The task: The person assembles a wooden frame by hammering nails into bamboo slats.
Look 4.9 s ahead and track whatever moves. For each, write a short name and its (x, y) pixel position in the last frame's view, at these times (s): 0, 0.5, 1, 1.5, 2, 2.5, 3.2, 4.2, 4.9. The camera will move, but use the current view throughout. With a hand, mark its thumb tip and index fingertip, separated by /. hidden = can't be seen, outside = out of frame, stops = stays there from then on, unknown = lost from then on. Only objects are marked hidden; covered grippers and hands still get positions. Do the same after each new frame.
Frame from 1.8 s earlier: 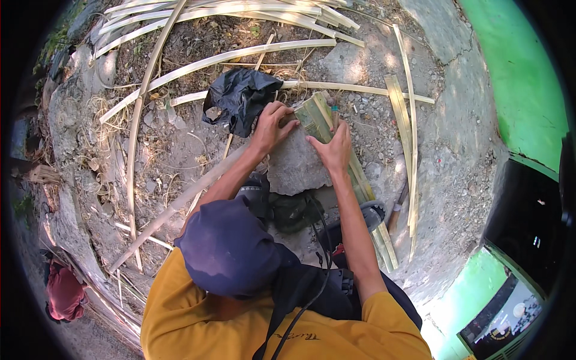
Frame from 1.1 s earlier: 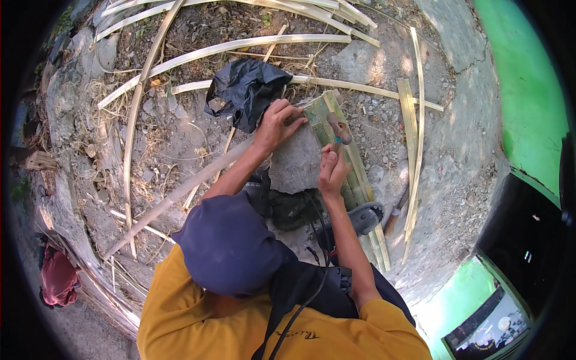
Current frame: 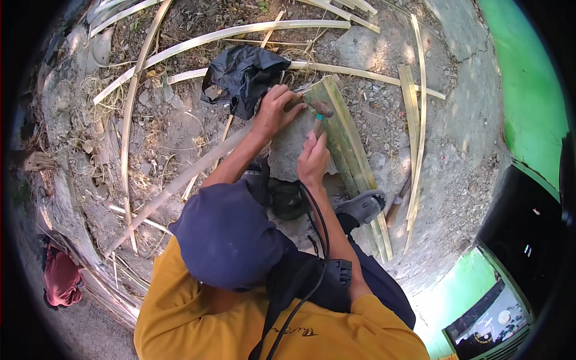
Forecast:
hammer with teal handle: (317, 129) (348, 144) (314, 127) (332, 128) (320, 134) (328, 133) (363, 157) (317, 130) (335, 147)
L-shaped bamboo slat frame: (349, 153) (350, 157) (349, 151) (349, 153) (349, 155) (349, 154) (342, 136) (350, 152) (352, 158)
left hand: (304, 104)/(297, 98) (304, 104)/(298, 94) (303, 103)/(297, 94) (303, 104)/(296, 95) (286, 111)/(283, 91) (285, 106)/(275, 90) (285, 105)/(274, 95) stops
right hand: (320, 134)/(318, 133) (325, 132)/(322, 131) (313, 129)/(317, 125) (322, 126)/(321, 124) (309, 134)/(308, 131) (321, 133)/(321, 131) (341, 140)/(333, 136) (307, 127)/(310, 125) (322, 137)/(319, 137)

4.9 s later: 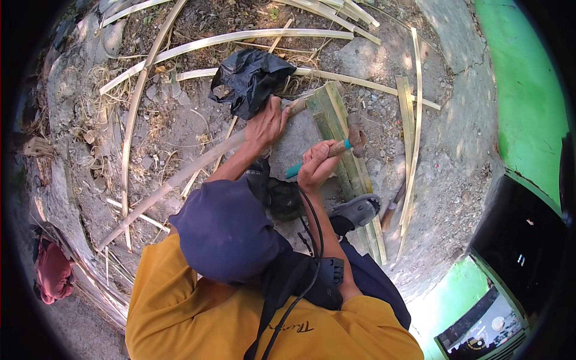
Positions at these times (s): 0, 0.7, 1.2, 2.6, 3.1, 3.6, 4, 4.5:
hammer with teal handle: (335, 149) (319, 141) (340, 153) (315, 142) (335, 137) (357, 128) (345, 121) (356, 136)
L-shaped bamboo slat frame: (350, 162) (348, 158) (347, 164) (347, 157) (348, 156) (346, 151) (343, 148) (343, 153)
left hand: (288, 106)/(277, 103) (264, 130)/(246, 119) (263, 129)/(247, 124) stops
right hand: (323, 139)/(320, 140) (312, 138)/(312, 136) (320, 135)/(320, 134) (306, 132)/(302, 134) (332, 125)/(323, 124) (354, 126)/(357, 120) (342, 129)/(340, 120) (344, 129)/(348, 123)

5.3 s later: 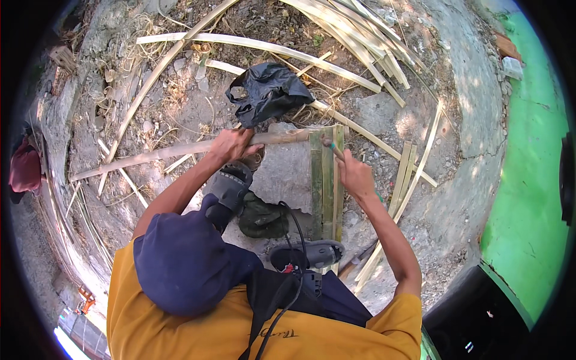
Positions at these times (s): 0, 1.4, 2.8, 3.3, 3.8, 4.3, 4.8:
hammer with teal handle: (344, 159) (349, 158) (349, 147) (342, 158) (341, 153) (355, 156) (391, 185)
L-shaped bamboo slat frame: (326, 186) (327, 185) (327, 198) (322, 188) (320, 190) (334, 199) (341, 212)
left hand: (261, 144)/(248, 131) (262, 144)/(249, 132) (266, 143)/(257, 128) (267, 143)/(256, 132) (267, 143)/(256, 131) (265, 142)/(258, 137) (252, 160)/(246, 160)
right hand: (337, 167)/(343, 163) (338, 159)/(344, 158) (326, 145)/(346, 147) (316, 165)/(349, 159) (316, 166)/(346, 159) (330, 162)/(355, 157) (380, 172)/(380, 174)

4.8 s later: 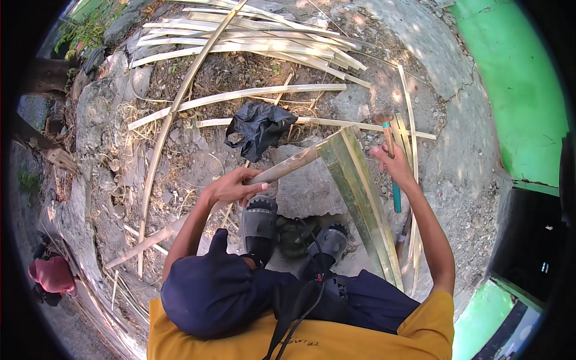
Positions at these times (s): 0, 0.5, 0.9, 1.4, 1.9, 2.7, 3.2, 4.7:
hammer with teal handle: (391, 153) (415, 227) (408, 244) (512, 184) (499, 13) (420, 148) (412, 147) (399, 181)
L-shaped bamboo slat frame: (360, 193) (373, 201) (378, 201) (487, 87) hidden (389, 139) (380, 123) (360, 103)
left hand: (269, 183)/(264, 187) (270, 180)/(256, 197) (270, 186)/(255, 203) (114, 97)/(146, 135) unknown
right hand: (376, 147)/(378, 149) (397, 236)/(407, 224) (387, 252)/(399, 238) (482, 190)/(503, 173) unknown

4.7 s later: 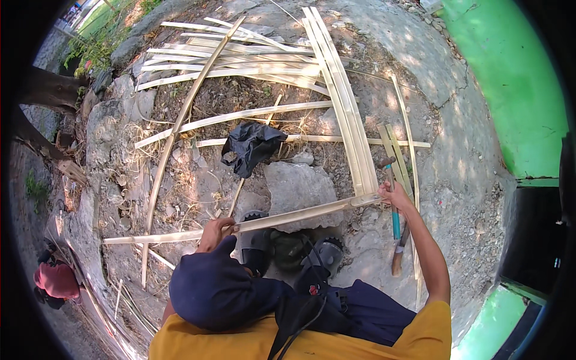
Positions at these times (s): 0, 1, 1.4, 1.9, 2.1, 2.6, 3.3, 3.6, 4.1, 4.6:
hammer with teal handle: (392, 192) (365, 193) (354, 196) (346, 169) (346, 167) (345, 168) (359, 223) (328, 225) (321, 223) (324, 222)
L-shaped bamboo slat frame: (346, 117) (325, 117) (320, 124) (320, 117) (320, 118) (319, 116) (319, 126) stops
left hand: (236, 226)/(233, 223) (177, 218)/(171, 214) (182, 209)/(180, 201) (305, 149)/(292, 130) (317, 150)/(304, 130) (315, 158)/(309, 129) (313, 214)/(323, 170) (311, 217)/(335, 179) (302, 216)/(333, 177) (304, 215)/(334, 177)
right hand: (379, 189)/(385, 185) (351, 189)/(362, 188) (338, 191)/(346, 188) (332, 161)/(341, 157) (332, 163)/(340, 157) (331, 164)/(340, 157) (354, 213)/(352, 210) (326, 227)/(329, 219) (320, 229)/(323, 220) (321, 230)/(325, 218)

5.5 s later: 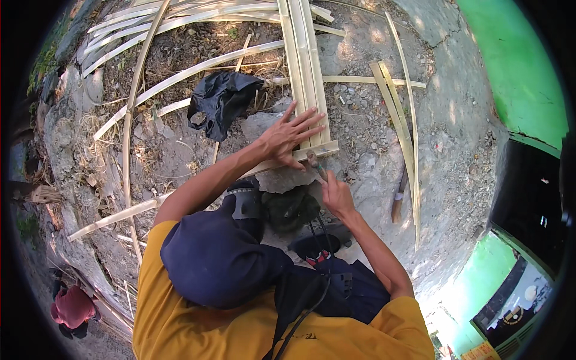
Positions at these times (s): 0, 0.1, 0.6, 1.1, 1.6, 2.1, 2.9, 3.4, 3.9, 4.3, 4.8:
hammer with teal handle: (324, 175) (325, 178) (329, 174) (331, 170) (333, 170) (329, 174) (329, 169) (396, 176) (407, 200) (410, 204) (376, 187)
L-shaped bamboo slat frame: (305, 70) (305, 70) (305, 74) (305, 74) (306, 75) (306, 75) (306, 71) (305, 57) (300, 40) stops
left hand: (302, 168)/(327, 123) (302, 168)/(326, 123) (303, 169)/(326, 124) (304, 168)/(326, 124) (303, 167)/(326, 123) (304, 165)/(326, 123) (304, 164)/(327, 123) (293, 165)/(313, 152) (295, 164)/(313, 153) (272, 171)/(283, 149) (221, 184)/(221, 166)
right hand: (320, 184)/(324, 177) (322, 182)/(325, 176) (327, 174)/(329, 170) (326, 168)/(330, 168) (326, 172)/(332, 171) (325, 174)/(330, 172) (326, 169)/(329, 166) (393, 173)/(395, 178) (404, 197)/(409, 200) (407, 202)/(413, 203) (370, 184)/(378, 182)

